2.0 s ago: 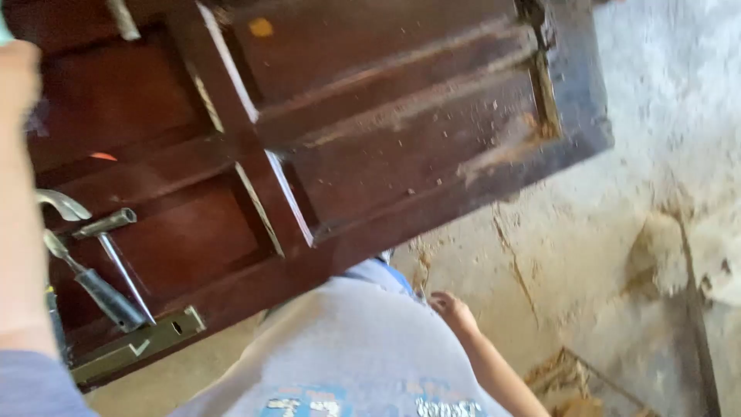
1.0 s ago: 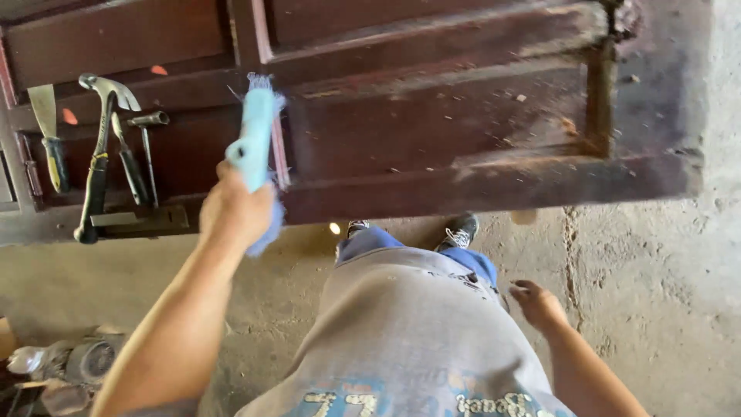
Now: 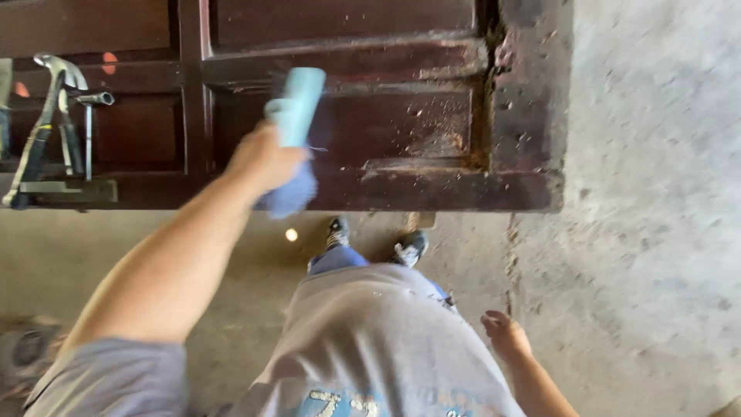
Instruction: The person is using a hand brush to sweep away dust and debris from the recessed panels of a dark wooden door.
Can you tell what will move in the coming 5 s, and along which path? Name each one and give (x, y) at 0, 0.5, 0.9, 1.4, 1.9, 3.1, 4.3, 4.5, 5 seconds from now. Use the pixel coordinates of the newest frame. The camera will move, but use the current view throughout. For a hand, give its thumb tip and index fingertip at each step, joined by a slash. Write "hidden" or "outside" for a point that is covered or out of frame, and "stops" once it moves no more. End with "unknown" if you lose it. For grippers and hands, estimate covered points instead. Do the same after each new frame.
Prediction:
light blue hand brush: (294, 133) (323, 138) (290, 125) (430, 152) (238, 177) (333, 138) (366, 167) (509, 167) (476, 134)
left hand: (305, 153)/(291, 145) (318, 167)/(308, 182) (297, 145)/(280, 152) (404, 179)/(378, 196) (220, 195)/(201, 179) (348, 180)/(309, 167) (329, 181)/(329, 170) (461, 159)/(462, 151) (430, 119)/(437, 103)
right hand: (483, 318)/(484, 316) (488, 310)/(487, 304) (508, 308)/(508, 305) (495, 288)/(494, 283) (510, 319)/(509, 316) (491, 316)/(495, 311) (494, 305)/(494, 301) (490, 325)/(491, 321) (444, 336)/(449, 336)

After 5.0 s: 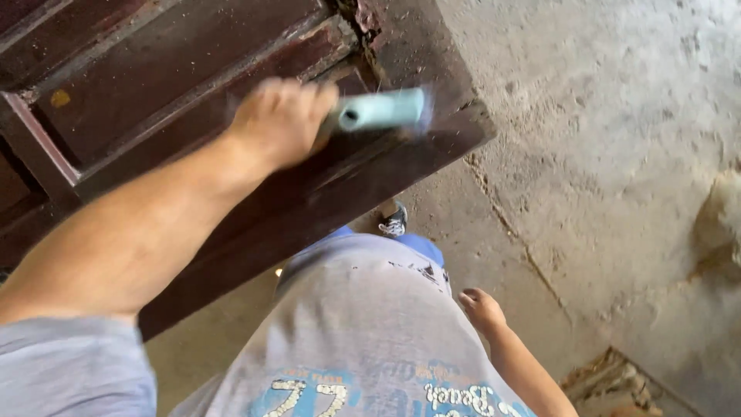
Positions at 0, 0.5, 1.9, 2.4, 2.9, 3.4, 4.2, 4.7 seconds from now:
light blue hand brush: (376, 114) (339, 121) (307, 84) (428, 136) (362, 128) (295, 157) (354, 29) (537, 185)
left hand: (326, 124)/(323, 105) (318, 157)/(297, 150) (302, 133)/(270, 132) (383, 180)/(370, 156) (335, 156)/(320, 135) (268, 187)/(259, 158) (339, 88)/(311, 74) (456, 207)/(460, 179)
right hand: (460, 292)/(464, 288) (421, 305)/(427, 299) (444, 276)/(447, 272) (452, 274)/(455, 272) (437, 291)/(443, 287) (426, 266)/(432, 263) (446, 286)/(449, 283) (460, 278)/(460, 275)

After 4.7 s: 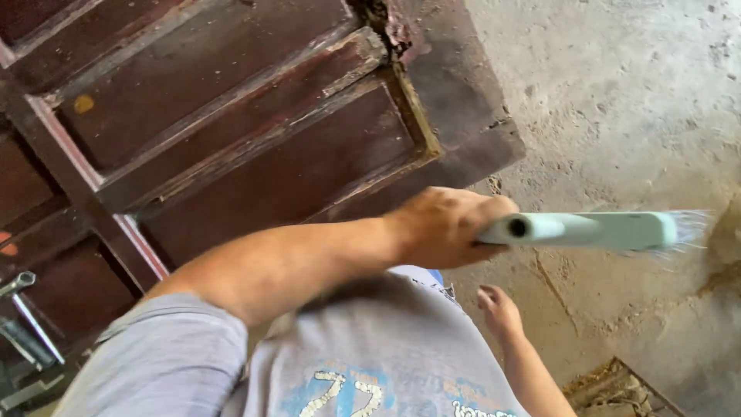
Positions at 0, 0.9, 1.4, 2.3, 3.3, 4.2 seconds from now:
light blue hand brush: (585, 229) (456, 117) (279, 205) (388, 128) (361, 172) (250, 142)
left hand: (495, 243)/(501, 215) (417, 155)/(412, 133) (251, 237)/(241, 209) (354, 170)/(331, 148) (341, 193)/(319, 164) (228, 178)/(205, 164)
right hand: (479, 295)/(478, 290) (446, 288)/(450, 282) (450, 305)/(455, 300) (470, 295)/(474, 291) (453, 308)/(457, 304) (456, 282)/(460, 278)

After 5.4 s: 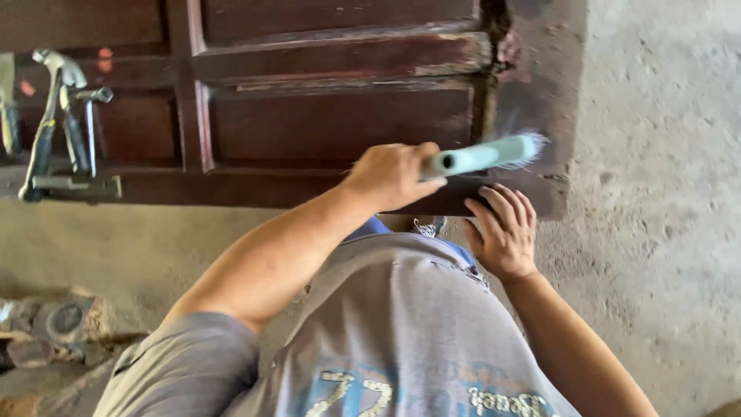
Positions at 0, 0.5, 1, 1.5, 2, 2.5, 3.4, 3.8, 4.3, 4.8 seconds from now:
light blue hand brush: (480, 158) (256, 122) (297, 85) (426, 104) (378, 143) (429, 95) (460, 68) (373, 145) (462, 140) (261, 84)
left hand: (437, 184)/(429, 159) (235, 153)/(220, 137) (263, 105)/(248, 86) (385, 133)/(382, 99) (343, 155)/(338, 126) (384, 117)/(374, 80) (419, 98)/(404, 74) (345, 154)/(345, 124) (420, 154)/(418, 125) (239, 115)/(219, 94)
right hand: (464, 220)/(466, 201) (471, 179)/(478, 169) (466, 166)/(476, 156) (473, 167)/(485, 152) (480, 169)/(496, 146) (481, 172)/(506, 143) (489, 173)/(517, 150) (495, 177)/(521, 151) (494, 176)/(517, 147) (485, 176)/(506, 144)

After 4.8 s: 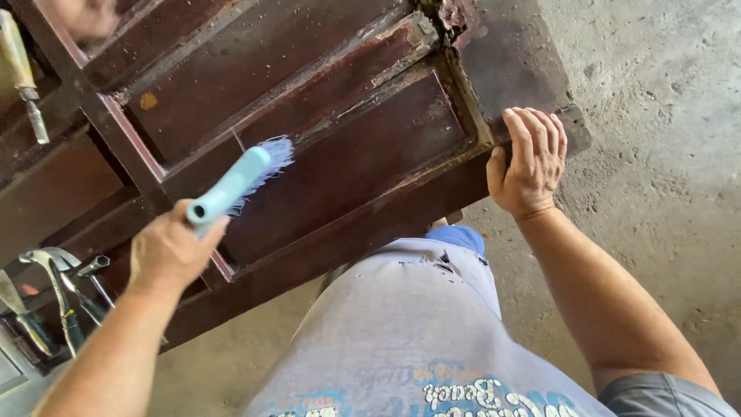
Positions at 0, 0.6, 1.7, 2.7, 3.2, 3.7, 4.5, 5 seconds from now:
light blue hand brush: (237, 182) (461, 53) (213, 204) (162, 254) (251, 168) (140, 240) (247, 240) (114, 188)
left hand: (233, 222)/(205, 214) (420, 117)/(406, 80) (211, 239)/(187, 234) (149, 294)/(125, 288) (237, 205)/(224, 191) (221, 236)/(213, 220) (228, 280)/(232, 251) (111, 229)/(76, 225)
right hand: (498, 150)/(505, 111) (496, 146)/(503, 114) (494, 147)/(498, 114) (364, 220)/(360, 204) (359, 220)/(359, 200) (352, 221)/(352, 200) (356, 222)/(355, 203) (353, 224)/(354, 209)

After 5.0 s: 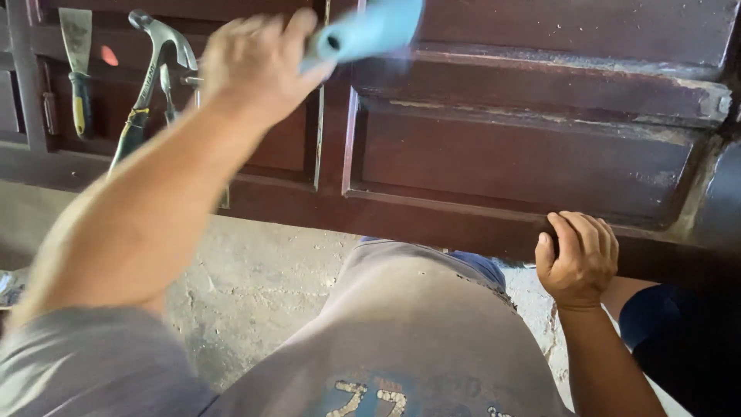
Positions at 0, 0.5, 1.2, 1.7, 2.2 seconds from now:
light blue hand brush: (368, 32) (360, 43) (319, 31) outside (390, 7)
left hand: (330, 71)/(296, 39) (326, 65)/(300, 40) (316, 45)/(295, 33) outside (396, 6)/(370, 0)

